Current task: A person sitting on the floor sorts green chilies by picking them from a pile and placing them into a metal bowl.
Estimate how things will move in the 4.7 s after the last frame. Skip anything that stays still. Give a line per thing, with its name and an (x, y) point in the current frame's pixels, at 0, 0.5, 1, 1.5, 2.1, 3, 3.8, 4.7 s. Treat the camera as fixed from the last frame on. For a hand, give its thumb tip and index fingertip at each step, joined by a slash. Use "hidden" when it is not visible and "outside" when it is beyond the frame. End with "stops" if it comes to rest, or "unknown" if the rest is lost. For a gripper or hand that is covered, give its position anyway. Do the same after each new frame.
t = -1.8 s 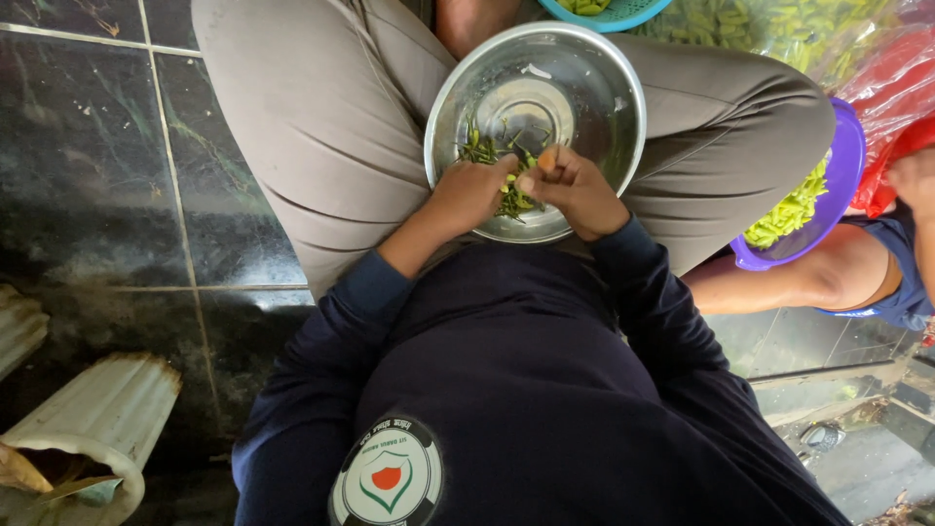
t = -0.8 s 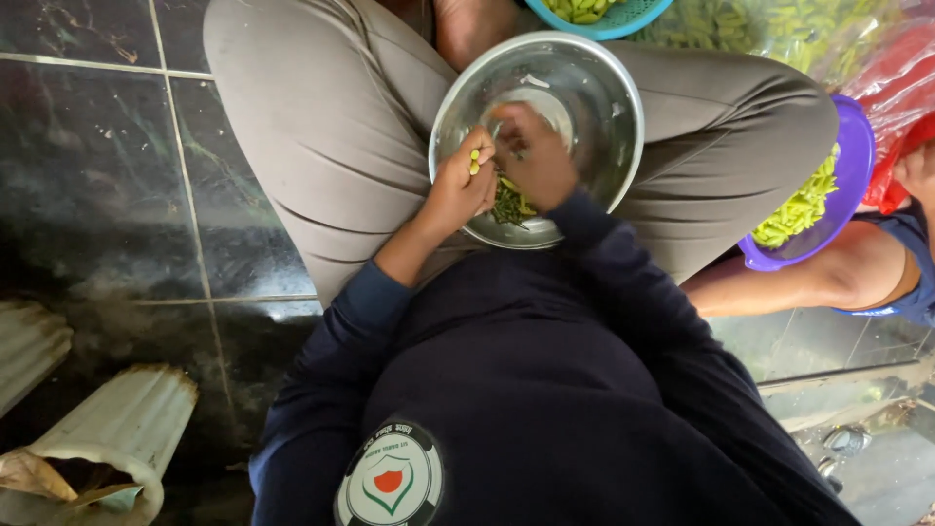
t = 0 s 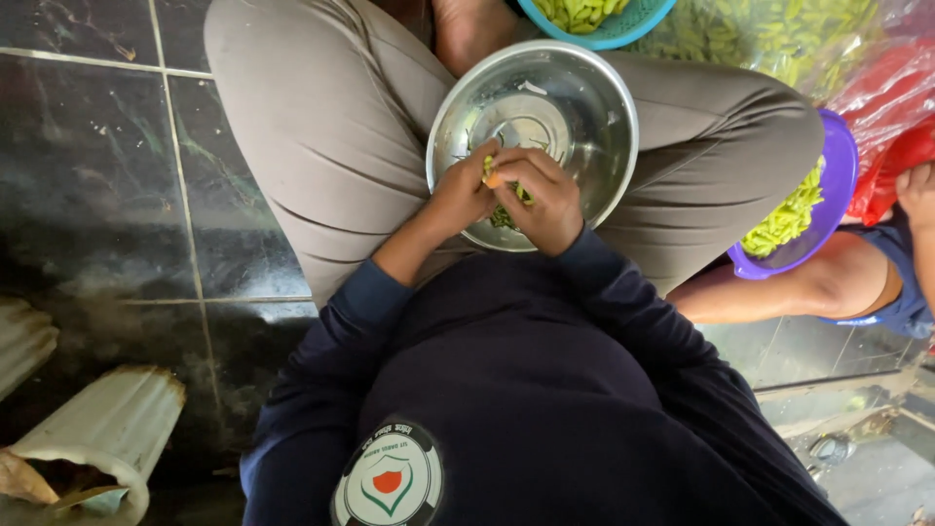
small bunch of green chilies: (488, 167) (498, 181) (502, 184) (502, 183) (507, 186) hidden hidden hidden
left hand: (495, 173)/(500, 149) (503, 187)/(504, 159) (501, 185)/(509, 154) (498, 191)/(514, 156) (497, 196)/(510, 161) (494, 175)/(519, 148) (501, 181)/(514, 145) (501, 176)/(515, 174)
right hand: (491, 171)/(493, 169) (501, 185)/(496, 170) (507, 191)/(517, 176) (509, 186)/(526, 173) (495, 194)/(491, 173) (588, 116)/(582, 100) (521, 176)/(523, 161) (526, 177)/(544, 183)

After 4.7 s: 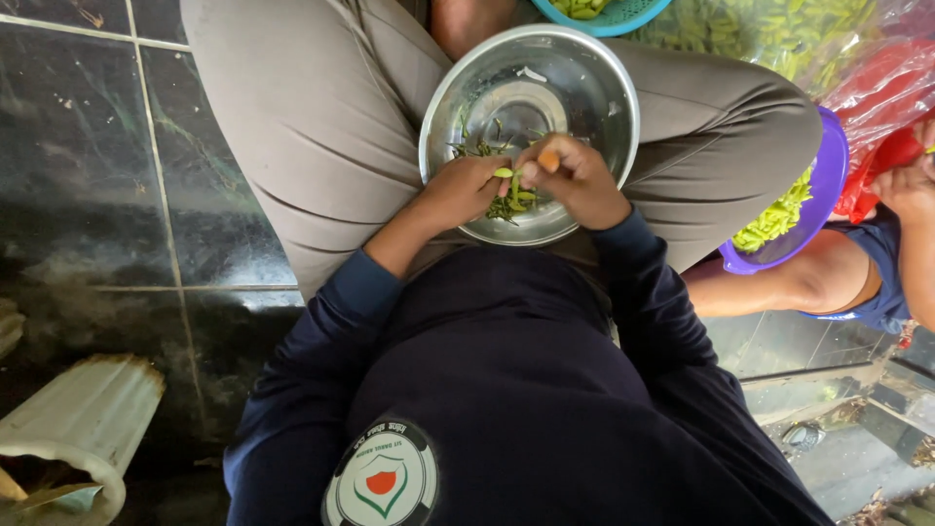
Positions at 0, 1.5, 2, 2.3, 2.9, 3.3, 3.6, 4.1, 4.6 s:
right hand: (526, 168)/(545, 175) (511, 158)/(516, 148) (526, 156)/(523, 140) (519, 181)/(516, 164) (520, 163)/(524, 144) (539, 174)/(538, 159) (533, 175)/(531, 160) (533, 177)/(532, 160) (542, 149)/(561, 131)

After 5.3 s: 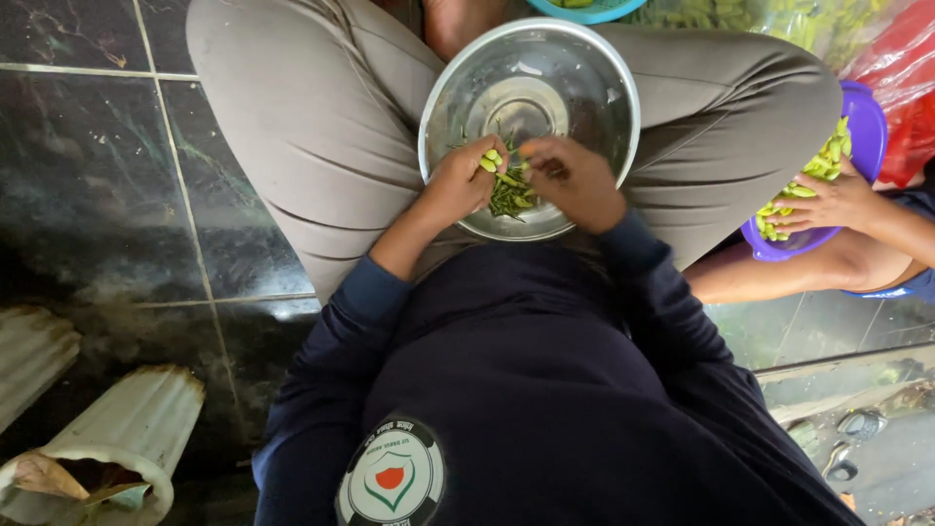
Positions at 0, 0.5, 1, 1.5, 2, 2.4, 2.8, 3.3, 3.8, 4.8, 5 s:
small bunch of green chilies: (491, 161) (492, 157) (496, 163) (498, 168) (506, 174) (504, 173) (504, 169) hidden hidden hidden hidden
left hand: (489, 156)/(503, 165) (493, 154)/(511, 155) (492, 167)/(498, 137) (497, 173)/(506, 143) (500, 179)/(511, 156) (495, 179)/(509, 155) (494, 178)/(506, 147) (492, 170)/(514, 127) (488, 157)/(514, 124) (494, 172)/(495, 193) (492, 174)/(493, 194)
right hand: (526, 180)/(529, 149) (515, 152)/(519, 134) (514, 163)/(511, 148) (518, 167)/(517, 149) (544, 168)/(542, 164) (536, 175)/(546, 168) (482, 188)/(493, 152) outside (543, 196)/(547, 187) (509, 167)/(528, 155) (509, 169)/(533, 156)

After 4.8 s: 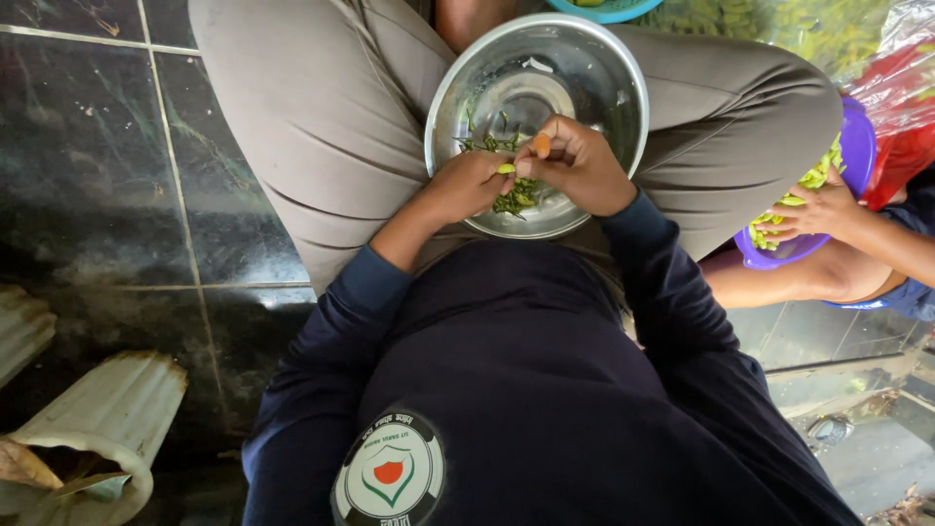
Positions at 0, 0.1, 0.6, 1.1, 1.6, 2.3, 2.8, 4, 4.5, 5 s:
small bunch of green chilies: (505, 168) (507, 172) (501, 162) (499, 156) (499, 158) (506, 155) (507, 165) (494, 146) (504, 155) (503, 163)
left hand: (503, 172)/(502, 194) (501, 175)/(500, 194) (498, 161)/(507, 180) (495, 153)/(514, 167) (500, 154)/(521, 150) (504, 161)/(517, 142) (504, 163)/(516, 184) (497, 145)/(510, 164) (497, 153)/(518, 151) (497, 171)/(516, 156)
right hand: (520, 167)/(540, 156) (520, 170)/(545, 158) (541, 149)/(546, 140) (520, 181)/(517, 169) (531, 156)/(535, 140) (526, 139)/(532, 140) (520, 165)/(528, 146) (533, 193)/(523, 167) (515, 167)/(520, 146) (495, 164)/(487, 170)

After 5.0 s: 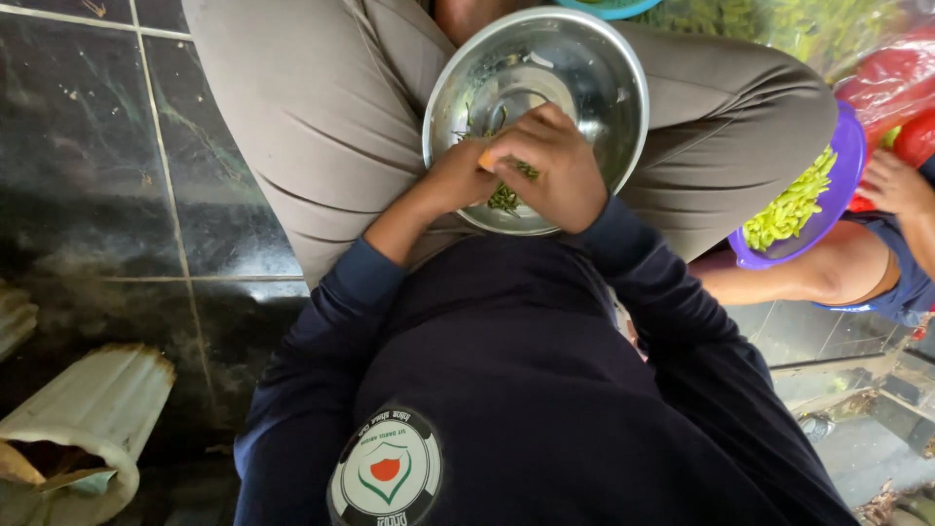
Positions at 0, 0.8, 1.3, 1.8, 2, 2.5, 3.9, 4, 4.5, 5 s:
small bunch of green chilies: (499, 156) (497, 168) (486, 136) (488, 138) (496, 148) hidden (497, 172) (496, 174) (498, 162) (531, 114)
left hand: (492, 164)/(512, 149) (496, 181)/(497, 193) (492, 132)/(500, 149) (495, 133)/(507, 150) (500, 150)/(509, 161) (506, 160)/(516, 156) (490, 183)/(512, 158) (490, 179)/(503, 168) (488, 181)/(517, 170) (503, 177)/(532, 163)
right hand: (493, 157)/(485, 162) (500, 159)/(521, 149) (490, 183)/(487, 160) (546, 164)/(548, 150) (527, 181)/(522, 170) (494, 184)/(490, 172) (486, 195)/(489, 151) (487, 186)/(488, 151) (497, 168)/(491, 144) (534, 123)/(530, 100)

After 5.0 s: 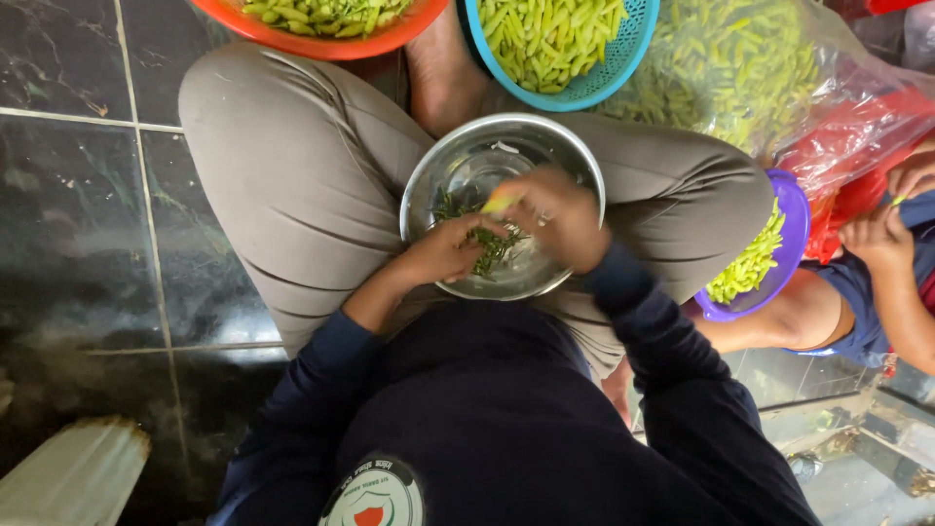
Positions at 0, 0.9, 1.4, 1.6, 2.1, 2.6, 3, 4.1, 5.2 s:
large handful of green chilies: hidden hidden hidden hidden hidden hidden outside outside (476, 183)
left hand: (477, 248)/(503, 235) (475, 240)/(505, 236) (476, 242)/(500, 238) (479, 245)/(498, 241) (483, 248)/(501, 247) (496, 257)/(511, 250) (501, 262)/(512, 256) (495, 261)/(506, 252) (475, 260)/(479, 274)
right hand: (501, 211)/(497, 191) (563, 24)/(564, 7) (724, 14)/(750, 7) (725, 85)/(727, 97) (451, 10)/outside outside outside outside (491, 197)/(493, 149)

